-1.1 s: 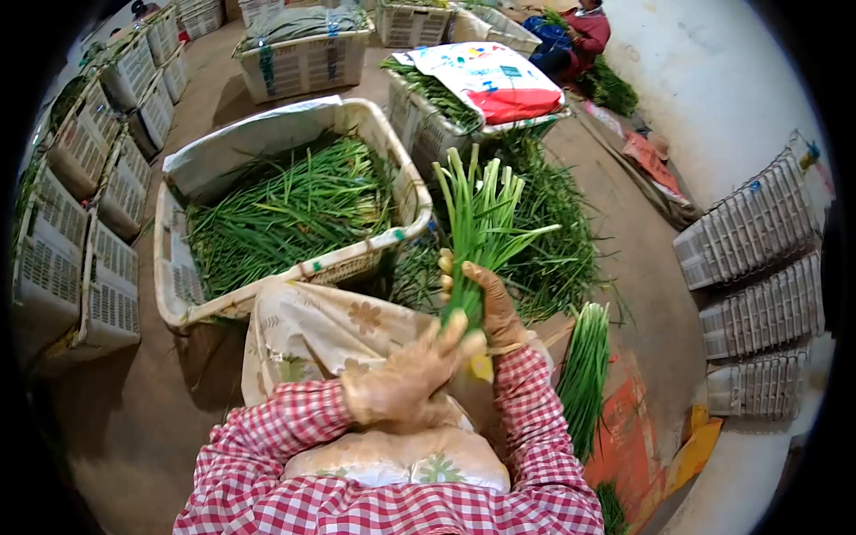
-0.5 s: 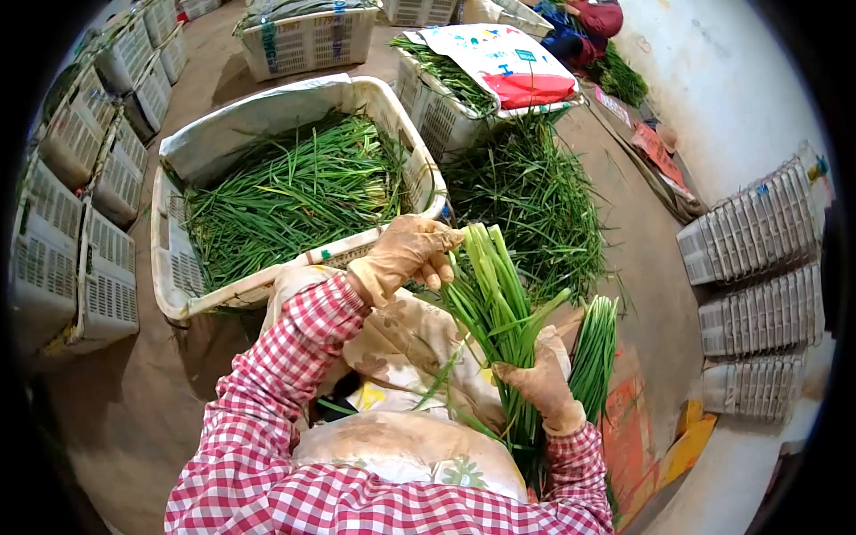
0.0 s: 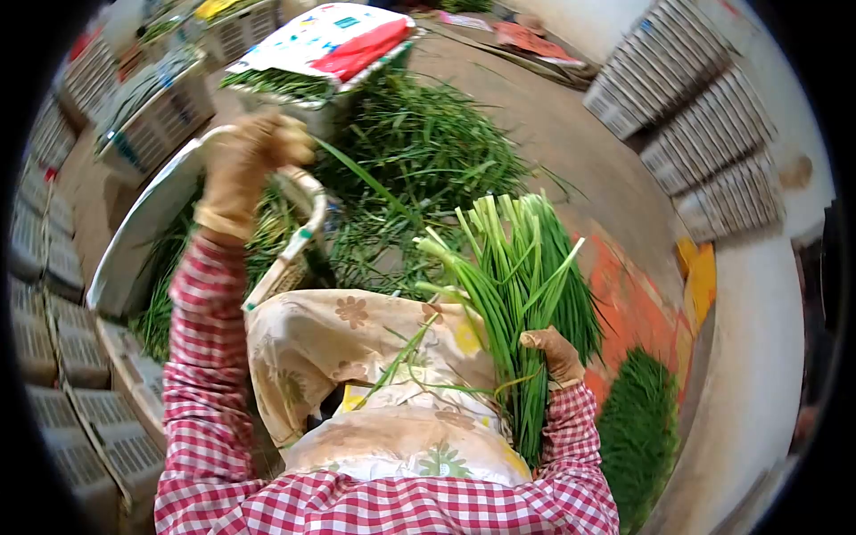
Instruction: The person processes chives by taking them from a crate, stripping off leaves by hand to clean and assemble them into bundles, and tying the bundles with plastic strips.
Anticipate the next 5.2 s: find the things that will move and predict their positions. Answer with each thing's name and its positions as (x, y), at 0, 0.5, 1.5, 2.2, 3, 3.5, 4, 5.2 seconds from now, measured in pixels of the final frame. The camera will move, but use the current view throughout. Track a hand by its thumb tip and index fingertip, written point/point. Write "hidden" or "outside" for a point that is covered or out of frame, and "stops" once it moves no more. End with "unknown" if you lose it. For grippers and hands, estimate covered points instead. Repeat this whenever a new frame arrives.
bunch of green chives: (515, 321) (546, 340) (453, 345) (396, 325) (401, 324) (434, 327) (299, 230) (532, 160)
left hand: (273, 107)/(291, 122) (481, 314)/(489, 293) (366, 251)/(389, 255) (370, 251)/(408, 213) (332, 246)/(354, 228) (393, 214)/(398, 200) (148, 130)/(168, 122) (561, 82)/(577, 86)
right hand: (516, 344)/(504, 344) (538, 362)/(538, 341) (554, 247)/(536, 243) (385, 248)/(384, 259) (610, 240)/(592, 230) (342, 231)/(327, 192) (405, 328)/(420, 313) (452, 218)/(548, 107)

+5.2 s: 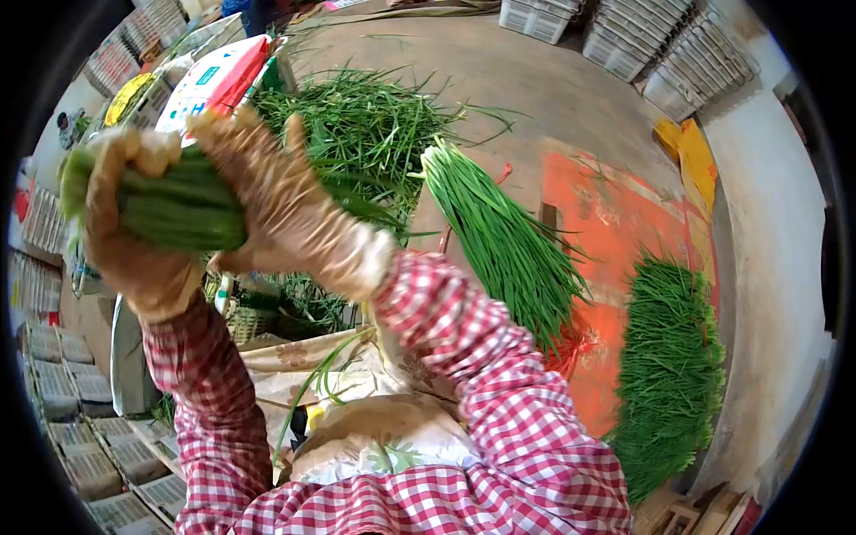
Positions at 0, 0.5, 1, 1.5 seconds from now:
bunch of green chives: (201, 201) (569, 143) (488, 186) (452, 207)
bundle of cleaned chives: (502, 241) (502, 241) (502, 241) (437, 217)
left hand: (111, 163)/(127, 141) (214, 53)/(248, 22) (463, 248)/(465, 244) (497, 259)/(490, 259)
right hand: (218, 275)/(207, 121) (577, 168)/(568, 103) (475, 188)/(499, 160) (453, 236)/(462, 183)

